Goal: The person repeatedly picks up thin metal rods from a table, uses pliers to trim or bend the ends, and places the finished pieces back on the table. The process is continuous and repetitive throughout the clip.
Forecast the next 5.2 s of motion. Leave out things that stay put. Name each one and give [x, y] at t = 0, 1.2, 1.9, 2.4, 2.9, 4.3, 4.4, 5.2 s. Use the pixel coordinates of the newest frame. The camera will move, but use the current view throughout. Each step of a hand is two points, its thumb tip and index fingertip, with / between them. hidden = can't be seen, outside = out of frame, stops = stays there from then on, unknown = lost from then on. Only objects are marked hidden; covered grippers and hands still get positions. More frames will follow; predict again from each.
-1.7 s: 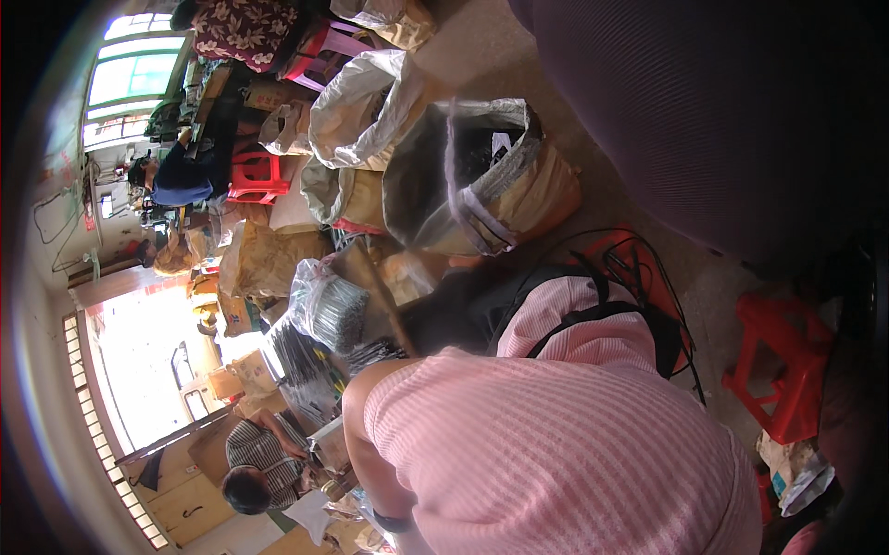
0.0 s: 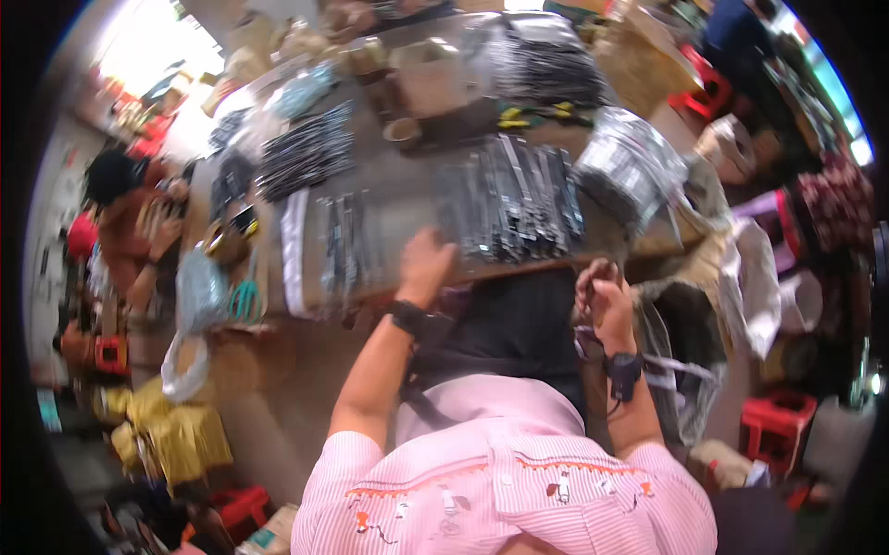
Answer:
brown-handled pliers: [608, 277] [664, 219] [663, 226] [628, 257] [611, 269] [582, 276] [582, 276] [589, 295]
flat metal strip: hidden [429, 209] [420, 216] [454, 234] [498, 258] [528, 291] [528, 296] [520, 409]
thin metal rod: hidden hidden [659, 225] [600, 269] [571, 276] [562, 279] [561, 280] [553, 273]
left hand: [449, 242]/[436, 234] [429, 240]/[431, 236] [421, 271]/[425, 253] [485, 300]/[488, 286] [516, 305]/[512, 294] [524, 318]/[530, 310] [523, 315]/[528, 310] [515, 311]/[524, 303]
right hand: [601, 283]/[594, 273] [643, 233]/[649, 229] [663, 213]/[661, 216] [611, 259]/[612, 254] [577, 270]/[583, 264] [553, 286]/[553, 276] [552, 285]/[552, 276] [585, 279]/[570, 279]

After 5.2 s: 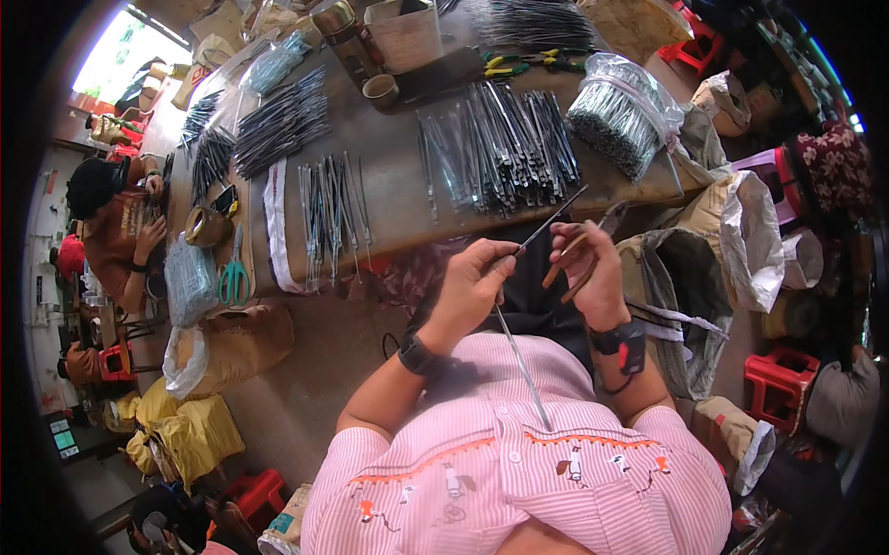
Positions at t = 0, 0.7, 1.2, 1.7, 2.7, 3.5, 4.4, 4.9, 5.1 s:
brown-handled pliers: [590, 243] [554, 254] [543, 261] [538, 259] [554, 238] [576, 226] [664, 181] [655, 212] [663, 183]
flat metal strip: [524, 368] [537, 358] [537, 345] [543, 331] [333, 205] hidden hidden hidden hidden
thin metal rod: [550, 221] [546, 226] [538, 221] [531, 225] [326, 205] hidden hidden hidden hidden
flat metal strip: hidden hidden hidden hidden hidden hidden [429, 190] [412, 196] [425, 194]
left hand: [512, 263]/[521, 254] [505, 264]/[516, 249] [498, 258]/[509, 245] [499, 260]/[510, 250] [334, 230]/[328, 228] [431, 185]/[417, 176] [423, 232]/[423, 225] [412, 247]/[411, 239] [423, 247]/[421, 239]
right hand: [585, 226]/[569, 227] [553, 295]/[535, 262] [554, 283]/[543, 263] [551, 282]/[549, 274] [556, 271]/[539, 262] [580, 249]/[567, 243] [643, 168]/[648, 168] [660, 193]/[652, 187] [669, 171]/[661, 166]

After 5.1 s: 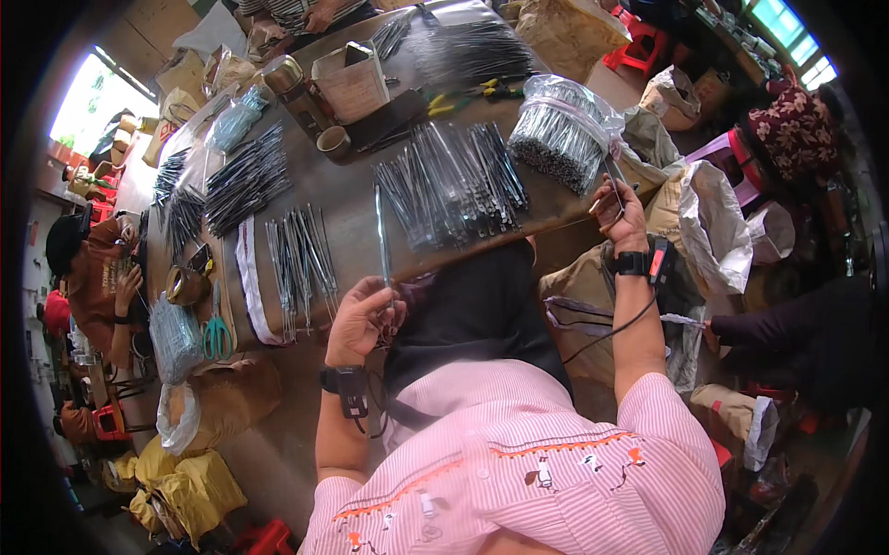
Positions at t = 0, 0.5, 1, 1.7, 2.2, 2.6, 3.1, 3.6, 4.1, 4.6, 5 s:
brown-handled pliers: [613, 191] [592, 204] [497, 243] [492, 254] [521, 232] [507, 246] [514, 255] [512, 257] [524, 269] [507, 281] [499, 279]
flat metal strip: [382, 239] [396, 238] [419, 273] hidden hidden [437, 261] [454, 258] [457, 271] [513, 301] [520, 314] [520, 304]
thin metal rod: [615, 191] [584, 201] [486, 242] [481, 249] [481, 248] [473, 265] [483, 273] [488, 268] [488, 245] [495, 245] [488, 247]
left hand: [386, 289]/[384, 282] [400, 291]/[401, 283] [437, 312]/[430, 300] [439, 297]/[431, 288] [445, 301]/[439, 282] [447, 314]/[454, 293] [462, 320]/[469, 297] [463, 283]/[463, 285] [458, 282]/[459, 268] stops
right hand: [617, 179]/[608, 175] [577, 191]/[575, 191] [469, 257]/[474, 257] [457, 268]/[465, 266] [492, 225]/[494, 216] [485, 251]/[480, 248] [489, 257]/[484, 251] [480, 270]/[476, 260] [528, 281]/[505, 273] [518, 313]/[492, 260] [515, 299]/[499, 278]

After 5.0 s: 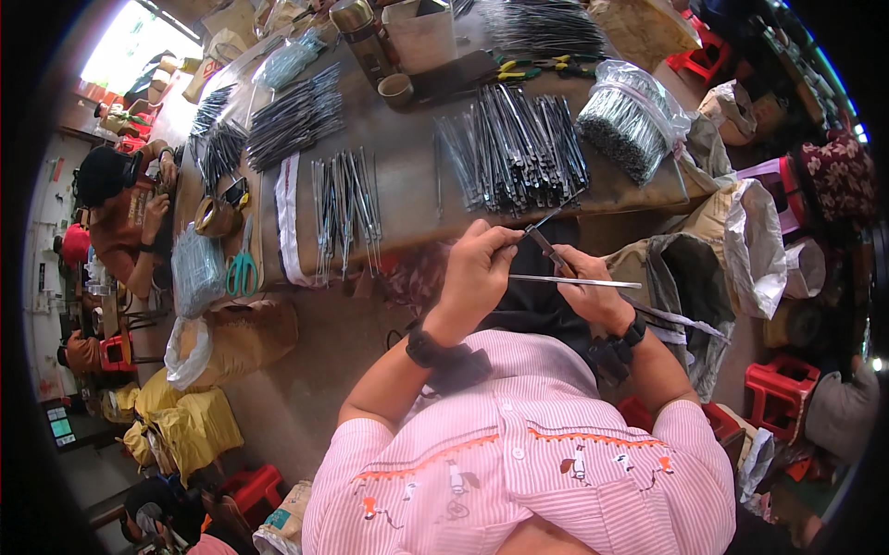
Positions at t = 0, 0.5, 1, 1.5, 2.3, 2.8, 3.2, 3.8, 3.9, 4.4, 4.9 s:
brown-handled pliers: [551, 253] [543, 251] [557, 235] [548, 243] [662, 217] [662, 171] [671, 169] [670, 179] [672, 168] [614, 209] [602, 221]
flat metal strip: [574, 280] [512, 226] [334, 194] hidden hidden hidden hidden hidden hidden hidden hidden
thin metal rod: [547, 218] [532, 218] [327, 197] hidden hidden hidden hidden hidden hidden hidden hidden
flat metal strip: hidden hidden [439, 176] [439, 176] [428, 167] [435, 171] [428, 181] [434, 182] [437, 182] [500, 223] [482, 206]
thin metal rod: hidden hidden hidden hidden hidden hidden hidden [665, 177] [665, 179] [577, 217] [555, 231]
left hand: [511, 251]/[520, 235] [488, 255]/[487, 233] [341, 216]/[332, 217] [425, 199]/[409, 195] [417, 203]/[418, 201] [427, 219]/[424, 212] [422, 236]/[419, 227] [429, 249]/[427, 238] [435, 251]/[433, 240] [507, 268]/[504, 252] [510, 262]/[504, 251]
right hand: [564, 275]/[551, 252] [550, 270]/[539, 254] [559, 271]/[540, 240] [552, 278]/[535, 264] [657, 209]/[654, 202] [646, 181]/[651, 178] [649, 180]/[654, 180] [669, 165]/[666, 165] [672, 167]/[668, 167] [594, 205]/[595, 202] [567, 224]/[569, 221]

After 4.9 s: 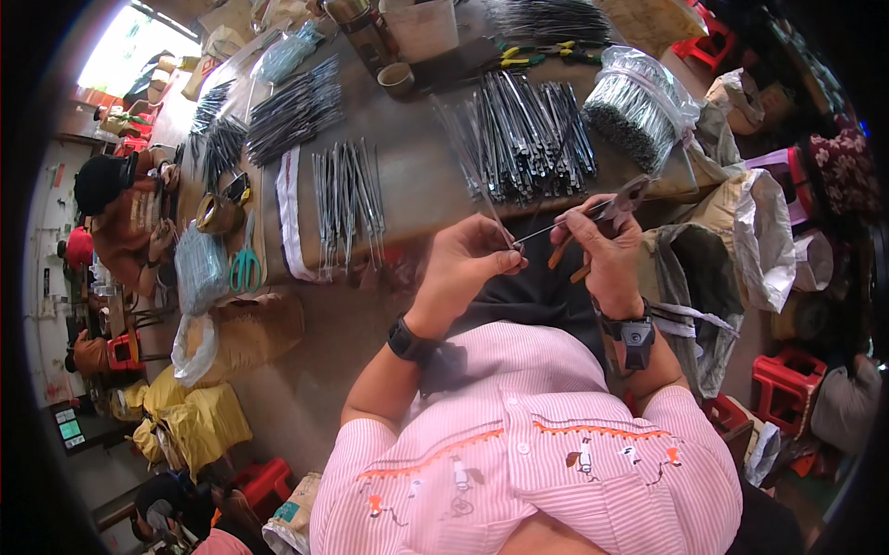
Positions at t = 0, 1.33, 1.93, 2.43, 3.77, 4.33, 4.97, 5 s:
brown-handled pliers: [611, 212] [583, 211] [592, 238] [563, 247] [547, 240] [574, 224] [557, 243] [562, 241]
flat metal strip: [486, 197] [510, 248] [579, 270] [580, 275] [517, 216] [369, 187] hidden hidden
thin metal rod: [563, 222] [556, 222] [561, 206] [560, 206] [543, 200] [363, 188] hidden hidden
left hand: [516, 254]/[510, 243] [527, 248]/[528, 245] [521, 241]/[530, 229] [517, 241]/[529, 225] [485, 253]/[484, 227] [383, 220]/[372, 217] [463, 176]/[448, 169] [458, 177]/[444, 169]
right hand: [574, 215]/[576, 211] [550, 220]/[554, 209] [595, 253]/[570, 235] [571, 285]/[551, 231] [550, 264]/[538, 242] [572, 260]/[555, 222] [564, 277]/[542, 248] [568, 275]/[548, 249]

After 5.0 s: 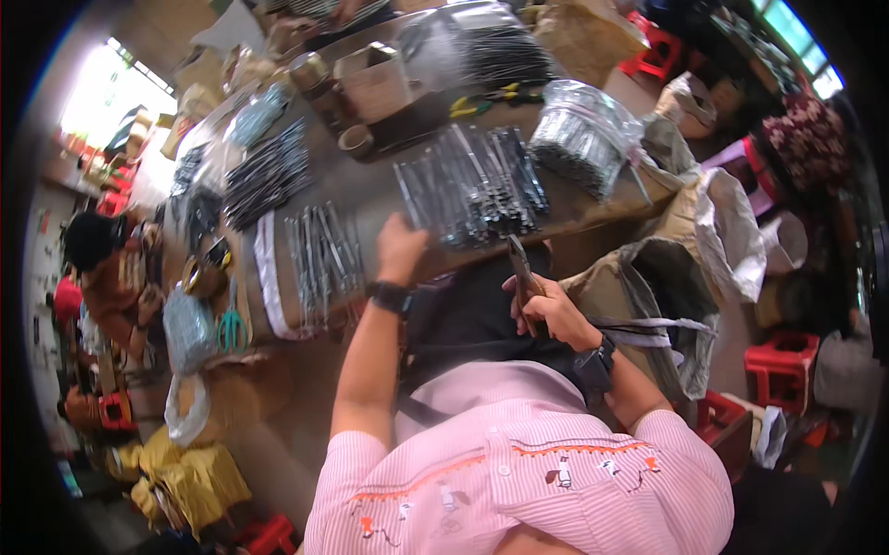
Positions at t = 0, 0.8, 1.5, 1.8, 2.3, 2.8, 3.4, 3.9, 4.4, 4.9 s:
brown-handled pliers: [522, 277] [625, 193] [627, 188] [619, 216] [561, 238] [566, 237] [549, 256] [546, 255] [555, 277] [555, 257]
flat metal strip: hidden [405, 212] [409, 222] [422, 235] [458, 245] [419, 231] [481, 268] [479, 284] [550, 312] hidden
thin metal rod: hidden hidden [628, 189] [605, 217] [523, 256] [510, 261] [514, 280] [526, 263] [536, 249] hidden
left hand: [422, 230]/[408, 224] [401, 238]/[404, 234] [399, 268]/[400, 250] [413, 282]/[417, 266] [486, 296]/[479, 282] [473, 296]/[468, 283] [498, 326]/[501, 309] [492, 279]/[498, 286] [501, 287]/[504, 277] [504, 291]/[510, 273]
right hand: [531, 309]/[510, 287] [603, 200]/[607, 199] [628, 177]/[623, 177] [614, 197]/[612, 200] [530, 246]/[535, 239] [534, 240]/[536, 225] [523, 265]/[519, 251] [517, 271]/[519, 258] [560, 282]/[536, 279] [539, 295]/[524, 266]

